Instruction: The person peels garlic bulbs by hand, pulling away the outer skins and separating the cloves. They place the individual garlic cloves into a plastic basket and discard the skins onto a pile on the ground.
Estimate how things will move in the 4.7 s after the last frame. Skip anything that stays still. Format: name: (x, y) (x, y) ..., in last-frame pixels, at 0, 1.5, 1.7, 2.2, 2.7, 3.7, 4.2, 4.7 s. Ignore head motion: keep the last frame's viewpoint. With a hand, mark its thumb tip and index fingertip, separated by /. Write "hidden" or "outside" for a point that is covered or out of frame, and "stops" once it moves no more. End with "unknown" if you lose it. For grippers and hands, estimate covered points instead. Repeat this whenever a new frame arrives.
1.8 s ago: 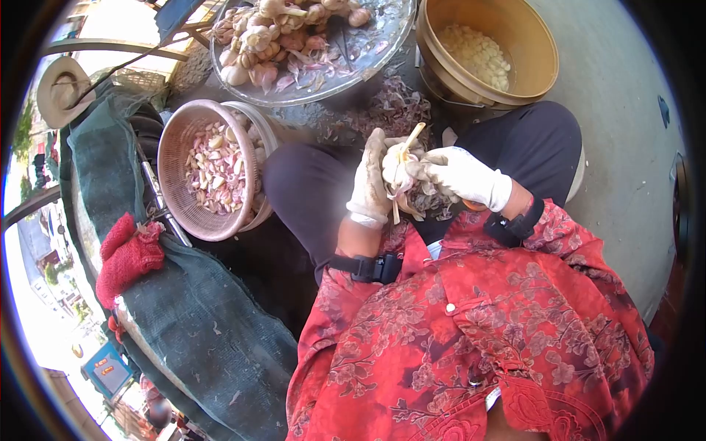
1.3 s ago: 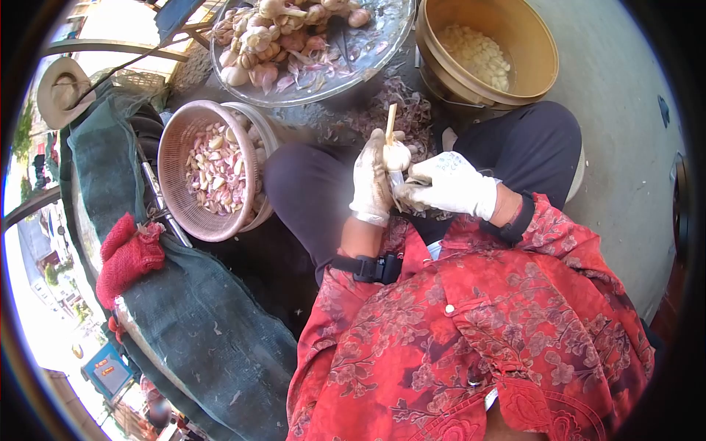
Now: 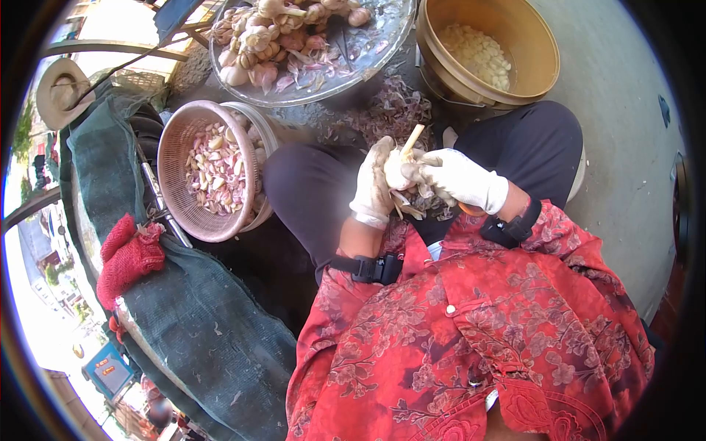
right hand: (414, 175)/(403, 174) (419, 167)/(412, 171) (417, 166)/(413, 171) (422, 164)/(414, 170) (415, 172)/(417, 181) (417, 163)/(412, 173) (415, 166)/(415, 172) (415, 176)/(405, 164)

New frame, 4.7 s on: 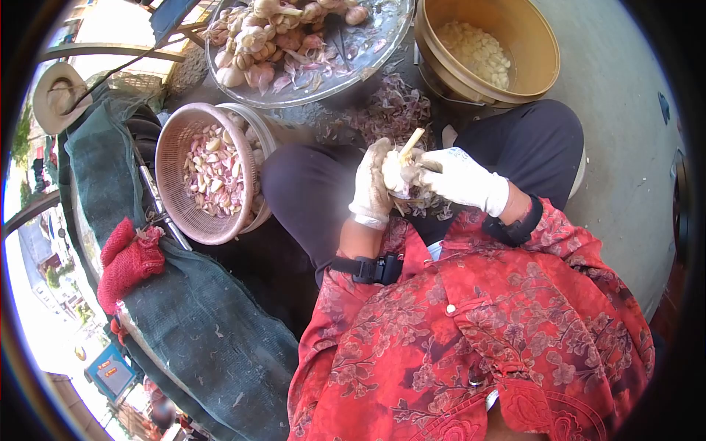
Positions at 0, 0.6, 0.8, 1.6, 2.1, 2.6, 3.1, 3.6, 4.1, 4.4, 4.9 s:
garlic bulb with stem: (399, 171) (390, 162) (386, 162) (394, 169) (400, 170) (409, 161) (394, 165) (402, 172) (408, 175) (411, 179) (408, 165)
left hand: (381, 144)/(394, 142) (367, 135)/(407, 143) (361, 134)/(404, 140) (376, 137)/(403, 143) (374, 134)/(412, 148) (400, 146)/(408, 142) (370, 138)/(396, 141) (376, 147)/(410, 150) (385, 145)/(414, 154) (397, 147)/(418, 154) (397, 147)/(401, 144)
right hand: (416, 178)/(405, 165) (409, 214)/(421, 204) (420, 197)/(429, 190) (416, 168)/(419, 174) (414, 178)/(419, 191) (418, 168)/(418, 178) (421, 200)/(431, 194) (430, 173)/(430, 176) (429, 180)/(431, 182) (425, 185)/(419, 194) (416, 169)/(411, 180)

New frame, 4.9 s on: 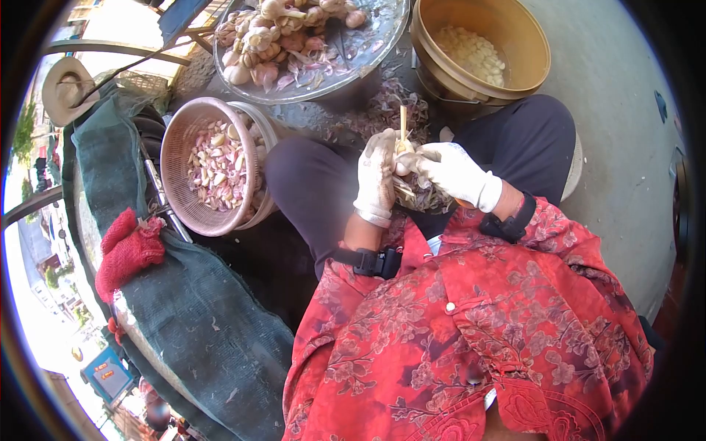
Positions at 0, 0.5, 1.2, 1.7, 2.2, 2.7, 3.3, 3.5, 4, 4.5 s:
garlic bulb with stem: (404, 155) (386, 153) (394, 160) (395, 163) (402, 166) (408, 176) (399, 163) (397, 163) (381, 152) (376, 149)
small knife with orange handle: (461, 202) hidden hidden hidden hidden (478, 200) (463, 197) (461, 194) hidden hidden
left hand: (393, 139)/(398, 137) (364, 128)/(397, 133) (378, 132)/(407, 139) (383, 140)/(403, 140) (386, 140)/(400, 141) (409, 152)/(417, 158) (382, 140)/(399, 142) (378, 141)/(392, 141) (372, 130)/(397, 132) (357, 133)/(385, 120)
right hand: (411, 159)/(407, 171) (408, 191)/(426, 195) (423, 157)/(415, 161) (416, 159)/(402, 150) (418, 168)/(413, 164) (422, 172)/(425, 190) (406, 157)/(409, 171) (403, 165)/(398, 164) (417, 199)/(429, 192) (413, 94)/(408, 84)

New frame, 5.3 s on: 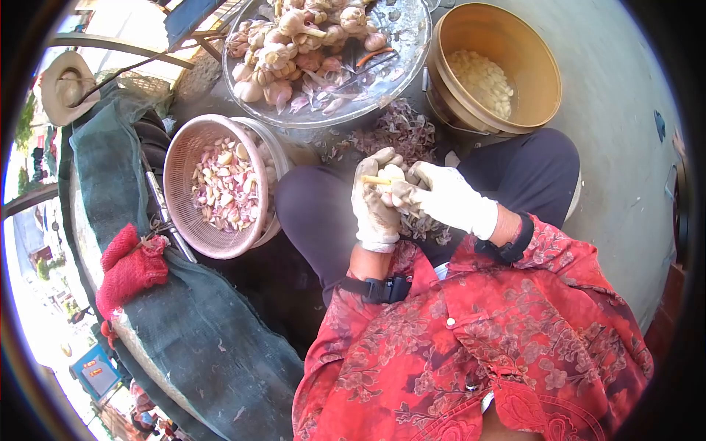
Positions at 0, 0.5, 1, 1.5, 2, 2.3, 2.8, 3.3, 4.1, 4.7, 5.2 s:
garlic bulb with stem: (390, 181) (398, 190) (394, 192) (401, 194) (429, 208) (424, 206) (404, 194) (402, 190) stops
peeled garlic clove: hidden hidden hidden (434, 181) hidden hidden hidden (518, 86) hidden hidden hidden
left hand: (363, 167)/(383, 153) (384, 171)/(392, 176) (375, 172)/(391, 174) (381, 168)/(402, 169) (432, 182)/(432, 190) (420, 186)/(425, 186) (390, 171)/(398, 170) (384, 164)/(398, 168) (389, 165)/(392, 173) (379, 162)/(387, 170) (380, 163)/(390, 164)
right hand: (401, 194)/(417, 191) (407, 211)/(411, 197) (404, 212)/(411, 197) (438, 164)/(433, 187) (436, 164)/(428, 187) (428, 179)/(418, 178) (436, 180)/(425, 169) (518, 93)/(520, 72) (408, 205)/(410, 196) (427, 167)/(419, 178) (463, 134)/(447, 153)

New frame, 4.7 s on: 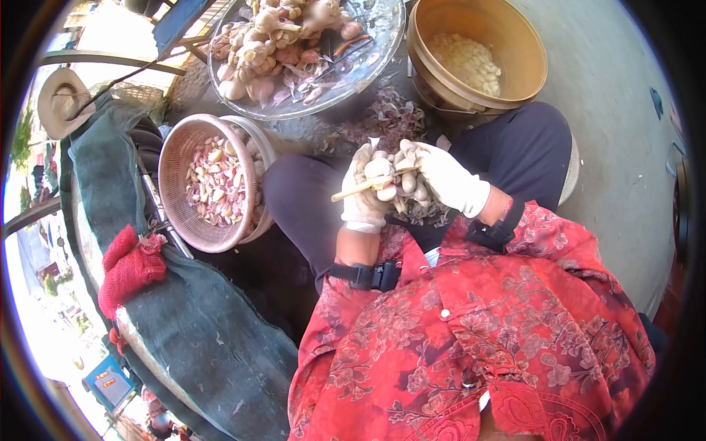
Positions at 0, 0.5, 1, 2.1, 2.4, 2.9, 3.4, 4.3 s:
left hand: (361, 147)/(370, 154) (361, 147)/(372, 148) (365, 147)/(379, 153) (361, 144)/(389, 156) (356, 144)/(372, 153) (356, 146)/(369, 149) (355, 148)/(372, 158) (366, 152)/(384, 162)
right hand: (409, 148)/(401, 159) (443, 111)/(428, 132) (407, 166)/(408, 164) (394, 165)/(387, 160) (410, 138)/(397, 154) (446, 102)/(440, 120) (390, 182)/(390, 169) (394, 163)/(392, 167)

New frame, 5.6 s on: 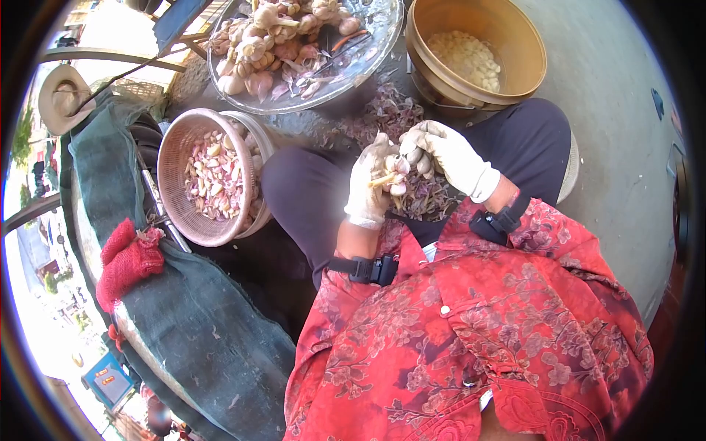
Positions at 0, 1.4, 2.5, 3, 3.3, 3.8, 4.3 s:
left hand: (379, 140)/(393, 149) (402, 161)/(404, 151) (371, 137)/(391, 148) (371, 137)/(394, 147) (373, 137)/(389, 145) (363, 137)/(378, 144) (376, 140)/(378, 143)
right hand: (420, 136)/(410, 139) (419, 137)/(407, 141) (431, 110)/(419, 122) (402, 160)/(401, 153) (389, 179)/(397, 166) (399, 159)/(391, 156) (395, 163)/(393, 160)

